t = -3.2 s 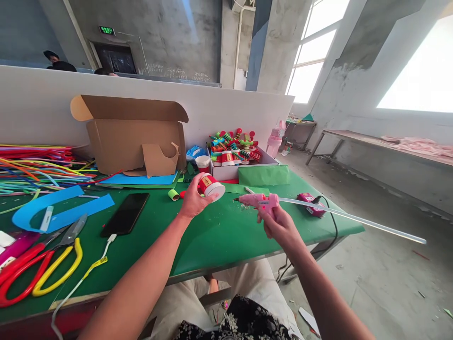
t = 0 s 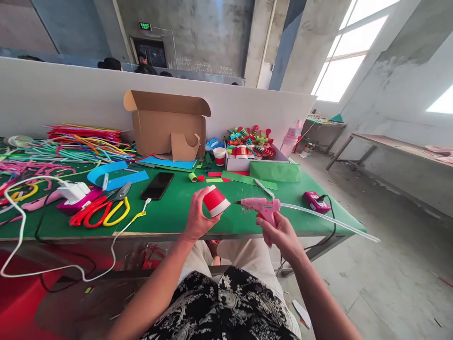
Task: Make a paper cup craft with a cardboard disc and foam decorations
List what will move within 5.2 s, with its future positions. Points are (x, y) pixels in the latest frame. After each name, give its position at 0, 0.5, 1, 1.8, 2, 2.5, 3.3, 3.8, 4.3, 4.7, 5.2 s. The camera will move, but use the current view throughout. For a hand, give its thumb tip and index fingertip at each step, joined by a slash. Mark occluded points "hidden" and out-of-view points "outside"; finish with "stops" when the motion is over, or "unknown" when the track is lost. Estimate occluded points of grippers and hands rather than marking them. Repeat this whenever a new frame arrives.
pink hot glue gun: (263, 207) (261, 210) (251, 216) (248, 217) (248, 216) (248, 216) (252, 214) (250, 215) (250, 213) (251, 213) (254, 211)
left hand: (219, 209)/(208, 187) (218, 211)/(211, 188) (219, 212)/(219, 190) stops
right hand: (255, 216)/(262, 225) (253, 222)/(256, 228) (249, 231)/(249, 229) (246, 228)/(239, 219) (246, 227)/(239, 222) (246, 227)/(235, 217) (251, 224)/(241, 215) (248, 225)/(243, 221) (250, 224)/(241, 215) (250, 223)/(245, 219) (252, 220)/(247, 217)

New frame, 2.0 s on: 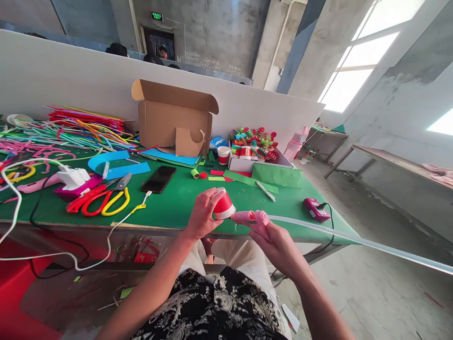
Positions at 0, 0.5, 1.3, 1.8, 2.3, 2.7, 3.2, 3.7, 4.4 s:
pink hot glue gun: (252, 218) (252, 218) (256, 216) (254, 217) (255, 216) (255, 215) (257, 213) (259, 211) (261, 209)
right hand: (250, 230)/(242, 223) (250, 229)/(238, 218) (255, 227)/(244, 217) (252, 227)/(245, 223) (254, 226)/(245, 217) (254, 225)/(248, 221) (256, 223)/(250, 219) (256, 220)/(247, 213) (260, 217)/(251, 217)

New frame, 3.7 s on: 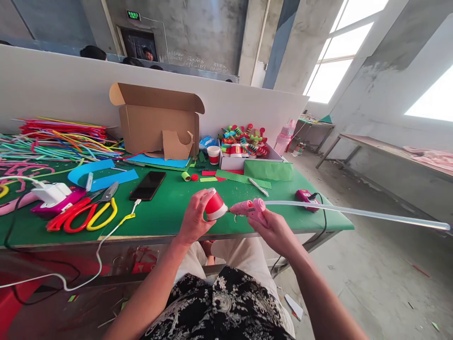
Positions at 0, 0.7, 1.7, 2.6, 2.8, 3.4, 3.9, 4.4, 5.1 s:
red paper cup with white disc: (214, 205) (215, 205) (215, 206) (216, 206) (216, 207) (216, 207) (216, 207) (179, 201) (179, 201)
pink hot glue gun: (250, 208) (252, 206) (252, 206) (253, 206) (253, 206) (253, 207) (253, 209) (260, 203) (199, 188)
left hand: (214, 211)/(215, 191) (212, 213)/(214, 192) (213, 213)/(216, 195) (213, 214)/(216, 196) (213, 214)/(216, 196) (213, 214)/(217, 196) (214, 214)/(217, 195) (169, 205)/(178, 186) (165, 195)/(181, 186)
right hand: (247, 217)/(239, 211) (251, 214)/(243, 215) (251, 215)/(239, 210) (251, 214)/(238, 209) (251, 213)/(239, 209) (251, 216)/(240, 210) (252, 217)/(241, 213) (256, 213)/(265, 228) (193, 201)/(207, 209)

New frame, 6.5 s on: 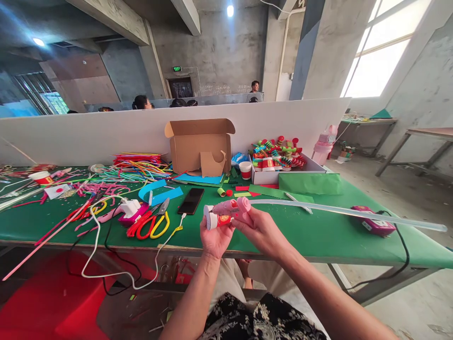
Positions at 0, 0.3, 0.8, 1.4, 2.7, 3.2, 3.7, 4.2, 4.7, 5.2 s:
pink hot glue gun: (234, 207) (235, 208) (236, 212) (239, 212) (237, 213) (235, 217) (236, 216) (236, 215) (236, 217) (263, 220)
right hand: (231, 219)/(231, 221) (232, 220)/(233, 224) (234, 224)/(238, 229) (238, 224)/(244, 231) (236, 225)/(240, 232) (234, 227)/(238, 236) (235, 226)/(240, 235) (235, 225)/(240, 235) (235, 228)/(241, 238) (262, 225)/(263, 238)

